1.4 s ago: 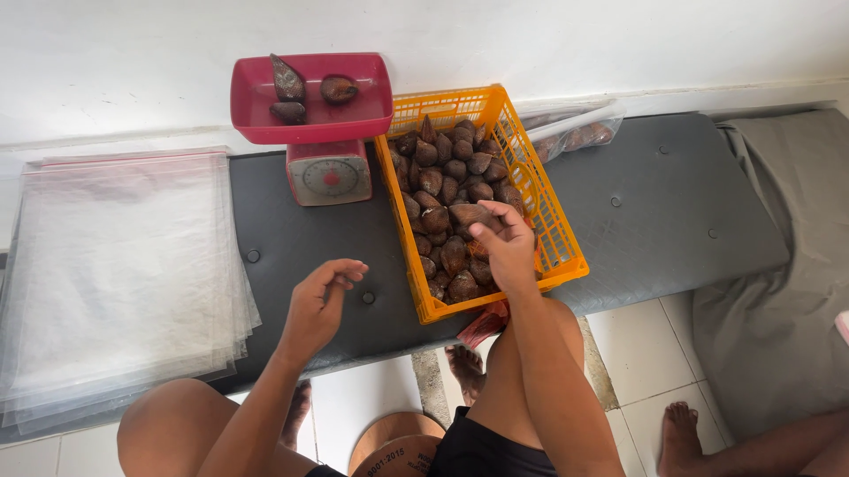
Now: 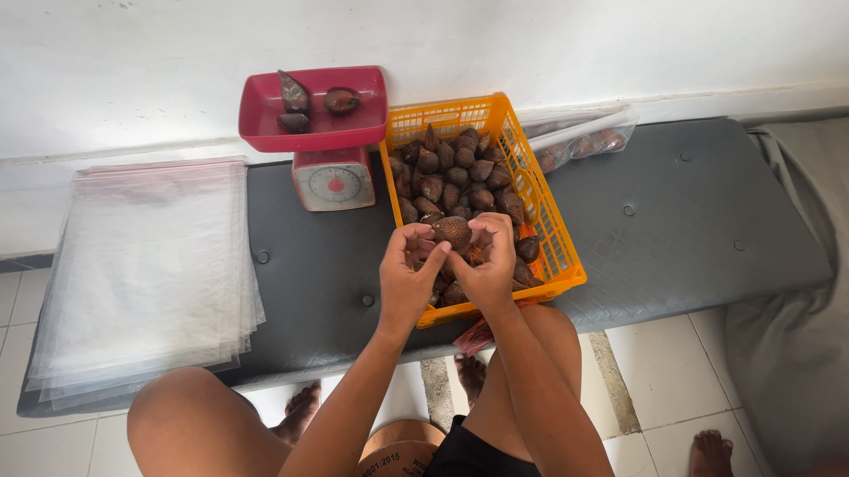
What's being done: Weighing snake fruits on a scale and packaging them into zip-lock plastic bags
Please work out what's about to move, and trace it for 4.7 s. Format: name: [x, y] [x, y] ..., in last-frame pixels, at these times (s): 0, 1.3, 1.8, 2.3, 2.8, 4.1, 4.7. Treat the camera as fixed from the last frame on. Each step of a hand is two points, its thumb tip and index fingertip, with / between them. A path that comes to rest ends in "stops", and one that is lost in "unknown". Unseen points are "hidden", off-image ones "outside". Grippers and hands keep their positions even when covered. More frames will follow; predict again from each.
brown snake fruit: [452, 232] [335, 91] [338, 108] stops
left hand: [446, 244]/[431, 232] [342, 114]/[318, 86] [334, 121]/[317, 100] [370, 203]/[362, 214] [262, 273]/[266, 263] [254, 279]/[256, 266] [307, 281]/[310, 271]
right hand: [446, 240]/[474, 229] [443, 230]/[449, 208] [456, 221]/[463, 201] [498, 203]/[487, 222] [493, 218]/[493, 216] [507, 237]/[500, 227] [464, 233]/[478, 221]

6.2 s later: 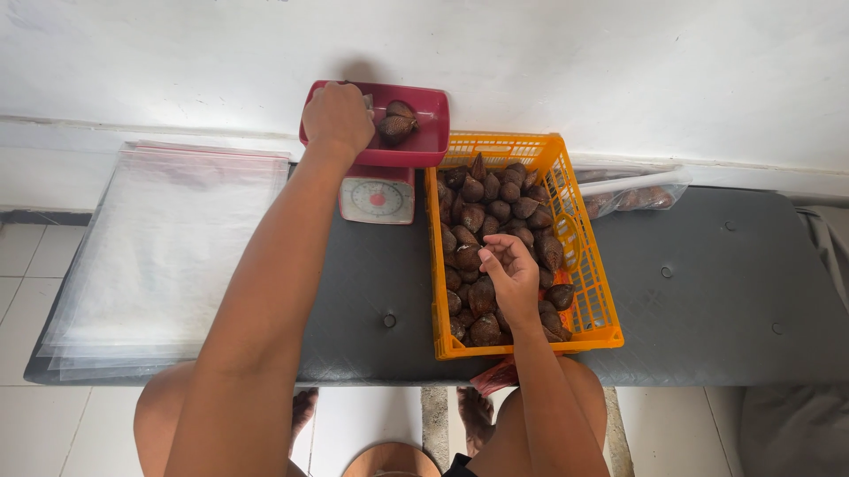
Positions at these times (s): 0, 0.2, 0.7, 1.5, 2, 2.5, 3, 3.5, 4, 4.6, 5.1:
brown snake fruit: [366, 103] [381, 119] [374, 132] stops
clear zip-lock plastic bag: [172, 245] [172, 245] [172, 245] [172, 245] [178, 249] [179, 251] [128, 251] [6, 301] [115, 310] [227, 259] [238, 270]
left hand: [371, 113]/[351, 106] [384, 121]/[362, 124] [363, 119]/[348, 142] [270, 303]/[251, 280] [229, 289]/[229, 284] [209, 310]/[209, 305] [55, 256]/[79, 240] outside [10, 160]/[34, 159] [276, 198]/[288, 138] [294, 354]/[299, 336]
right hand: [485, 250]/[484, 242] [485, 252]/[484, 243] [478, 255]/[478, 250] [487, 252]/[484, 276] [489, 254]/[487, 275] [491, 256]/[488, 276] [491, 254]/[489, 273] [475, 270]/[480, 259] [319, 302]/[315, 300] [336, 319]/[335, 313] [338, 306]/[342, 296]

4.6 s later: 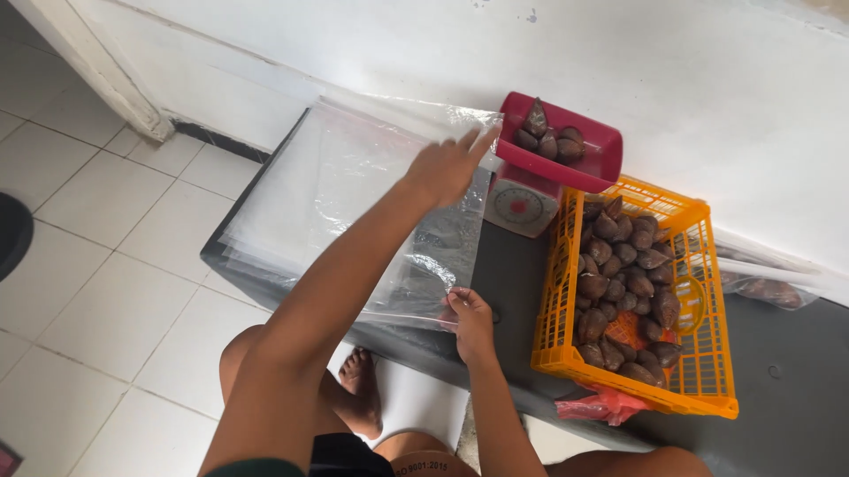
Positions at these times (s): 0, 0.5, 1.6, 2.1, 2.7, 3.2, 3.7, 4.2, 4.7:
clear zip-lock plastic bag: [395, 212] [390, 225] [391, 223] [391, 223] [394, 224] [395, 222] [394, 222] [382, 223] [383, 223]
left hand: [466, 174]/[499, 128] [414, 312]/[420, 299] [424, 296]/[425, 296] [426, 295]/[429, 294] [433, 297]/[434, 294] [435, 295]/[438, 293] [347, 284]/[352, 275] [322, 292]/[311, 290] [316, 303]/[309, 294]
right hand: [451, 297]/[450, 291] [454, 286]/[457, 279] [439, 302]/[455, 279] [442, 300]/[457, 278] [445, 298]/[461, 278] [450, 296]/[462, 277] [465, 296]/[464, 280] [457, 291]/[467, 286] [461, 292]/[464, 287]

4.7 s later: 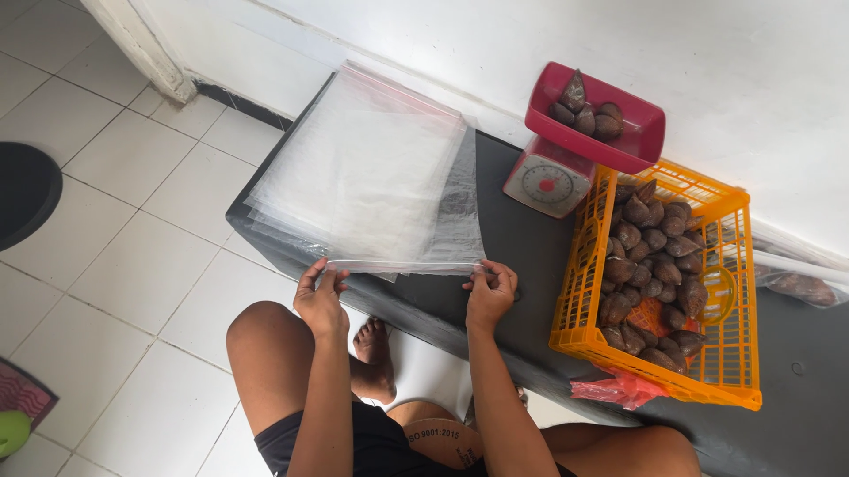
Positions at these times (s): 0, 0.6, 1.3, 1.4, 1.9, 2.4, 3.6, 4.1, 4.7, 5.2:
clear zip-lock plastic bag: [403, 193] [407, 194] [407, 196] [406, 198] [402, 200] [408, 202] [422, 189] [418, 201] [419, 187] [417, 183]
left hand: [334, 270]/[327, 260] [339, 268]/[334, 267] [350, 268]/[346, 266] [351, 269]/[348, 266] [346, 258]/[352, 266] [351, 260]/[347, 248] [336, 210]/[335, 203] [342, 212]/[337, 209] [341, 211]/[335, 201] [346, 225]/[344, 213]
right hand: [478, 267]/[482, 263] [478, 264]/[479, 259] [482, 263]/[488, 257] [481, 263]/[490, 256] [478, 252]/[482, 247] [489, 252]/[494, 231] [506, 225]/[511, 221] [507, 234]/[520, 231] [493, 219]/[497, 215] [488, 235]/[494, 230]

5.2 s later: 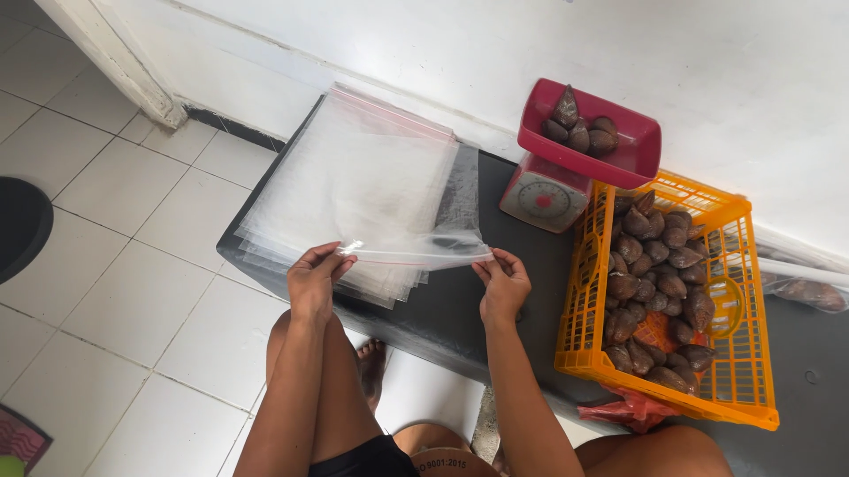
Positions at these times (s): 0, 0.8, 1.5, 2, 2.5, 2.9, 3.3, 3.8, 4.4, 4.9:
clear zip-lock plastic bag: [411, 209] [421, 228] [426, 228] [426, 221] [431, 218] [422, 214] [431, 213] [430, 218] [428, 220] [432, 242]
left hand: [341, 257]/[338, 245] [356, 270]/[354, 267] [342, 254]/[337, 251] [349, 250]/[340, 253] [400, 250]/[403, 247] [382, 245]/[390, 239] [358, 263]/[351, 250] [359, 271]/[357, 259] [358, 265]/[357, 255] [359, 270]/[362, 279]
right hand: [487, 257]/[493, 251] [487, 280]/[502, 255] [504, 260]/[507, 265] [506, 258]/[511, 260] [440, 254]/[441, 256] [499, 260]/[499, 256] [509, 268]/[516, 261] [503, 276]/[503, 264] [503, 269]/[504, 259] [512, 273]/[506, 278]

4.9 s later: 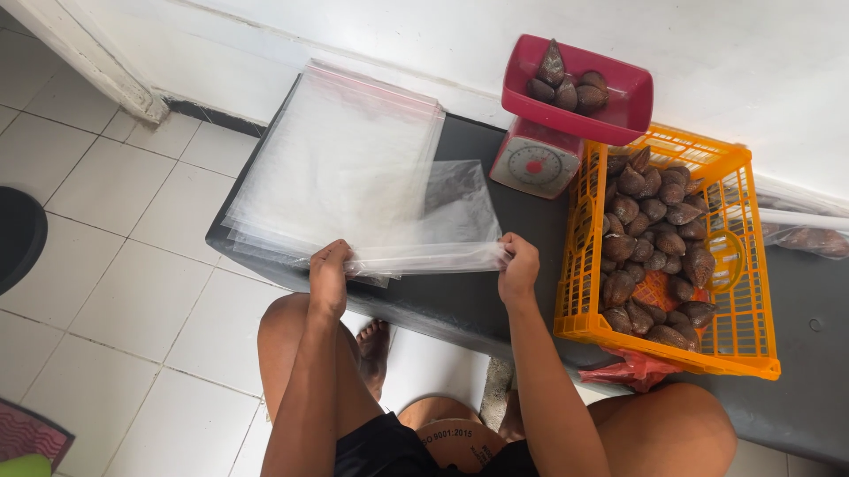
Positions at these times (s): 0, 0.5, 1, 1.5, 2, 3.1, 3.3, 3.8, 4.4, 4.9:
clear zip-lock plastic bag: [422, 219] [426, 213] [423, 204] [418, 207] [398, 207] [421, 203] [427, 201] [429, 208] [428, 210] [420, 232]
left hand: [349, 252]/[354, 261] [360, 248]/[357, 241] [345, 232]/[330, 227] [348, 238]/[352, 240] [321, 222]/[348, 232] [366, 253]/[358, 241] [359, 243]/[350, 235] [345, 264]/[340, 244] [357, 258]/[355, 248] [349, 267]/[350, 267]
right hand: [506, 244]/[500, 250] [491, 254]/[501, 246] [509, 229]/[521, 229] [492, 239]/[490, 235] [480, 222]/[468, 228] [484, 259]/[503, 241] [493, 260]/[513, 247] [497, 269]/[505, 260] [496, 265]/[500, 252] [508, 253]/[520, 249]

